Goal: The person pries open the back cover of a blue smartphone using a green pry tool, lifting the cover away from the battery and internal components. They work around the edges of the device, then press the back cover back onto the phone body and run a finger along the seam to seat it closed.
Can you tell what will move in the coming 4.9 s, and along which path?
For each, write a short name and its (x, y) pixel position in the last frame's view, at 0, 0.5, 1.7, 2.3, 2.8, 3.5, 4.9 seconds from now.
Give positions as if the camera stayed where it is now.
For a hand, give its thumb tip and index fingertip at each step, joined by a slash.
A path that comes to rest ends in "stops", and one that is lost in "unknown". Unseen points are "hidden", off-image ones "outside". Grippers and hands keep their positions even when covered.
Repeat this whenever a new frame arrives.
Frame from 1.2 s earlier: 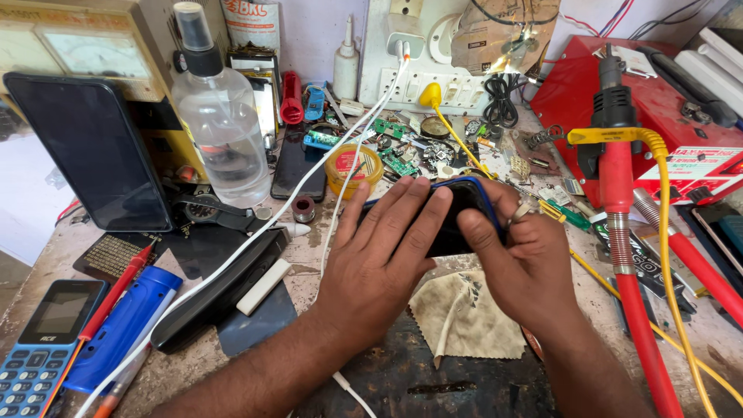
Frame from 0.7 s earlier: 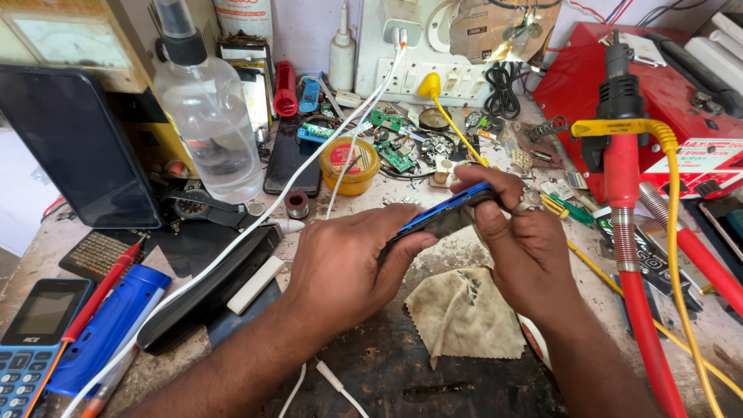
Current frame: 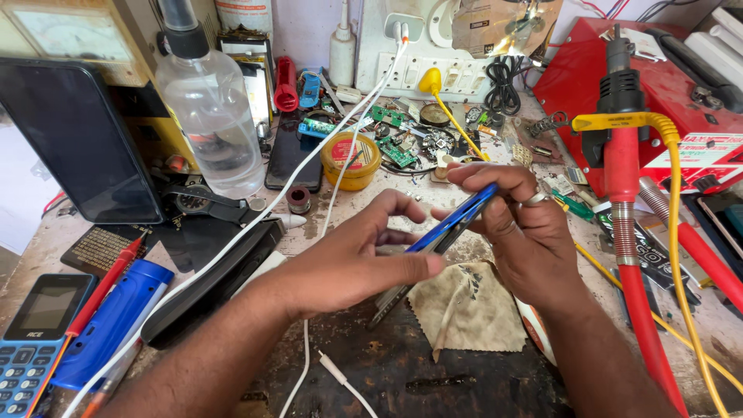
blue smartphone: (432, 246) (419, 235) (392, 203) (407, 210) (396, 210) (396, 216) (407, 220)
left hand: (440, 264)/(427, 224) (445, 260)/(412, 205) (406, 238)/(354, 162) (412, 248)/(370, 168) (408, 250)/(358, 167) (420, 251)/(364, 183) (424, 261)/(369, 182)
right hand: (494, 203)/(469, 187) (469, 201)/(475, 155) (449, 202)/(475, 175) (456, 205)/(485, 169) (458, 204)/(480, 182) (441, 211)/(472, 180) (455, 224)/(495, 182)

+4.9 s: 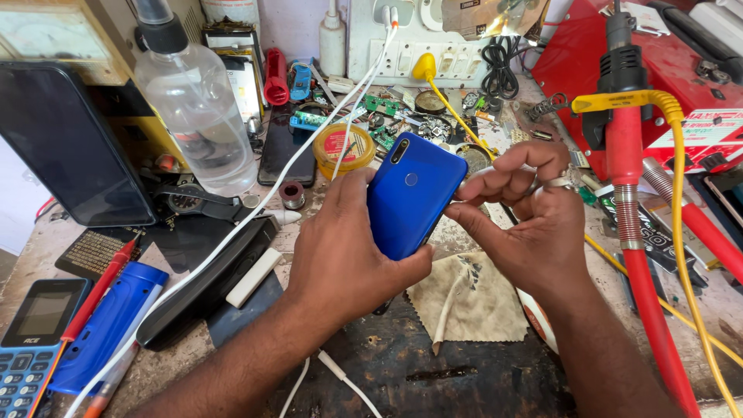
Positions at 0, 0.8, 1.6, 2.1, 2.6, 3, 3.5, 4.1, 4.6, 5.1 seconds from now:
blue smartphone: (405, 211) (405, 216) (399, 202) (400, 204) (397, 199) (393, 196) (390, 190) (391, 192) (389, 189) (385, 189)
left hand: (423, 252)/(365, 173) (425, 260)/(374, 183) (413, 243)/(359, 159) (414, 243)/(358, 158) (413, 240)/(356, 159) (406, 240)/(350, 155) (403, 234)/(348, 153) (403, 233)/(348, 152) (403, 230)/(346, 150) (401, 230)/(341, 154)
right hand: (454, 213)/(494, 169) (447, 229)/(463, 195) (448, 199)/(476, 166) (450, 195)/(472, 177) (458, 188)/(466, 163) (442, 197)/(474, 173) (454, 192)/(457, 169) (455, 192)/(459, 181) (449, 189)/(440, 194) (449, 190)/(437, 183)

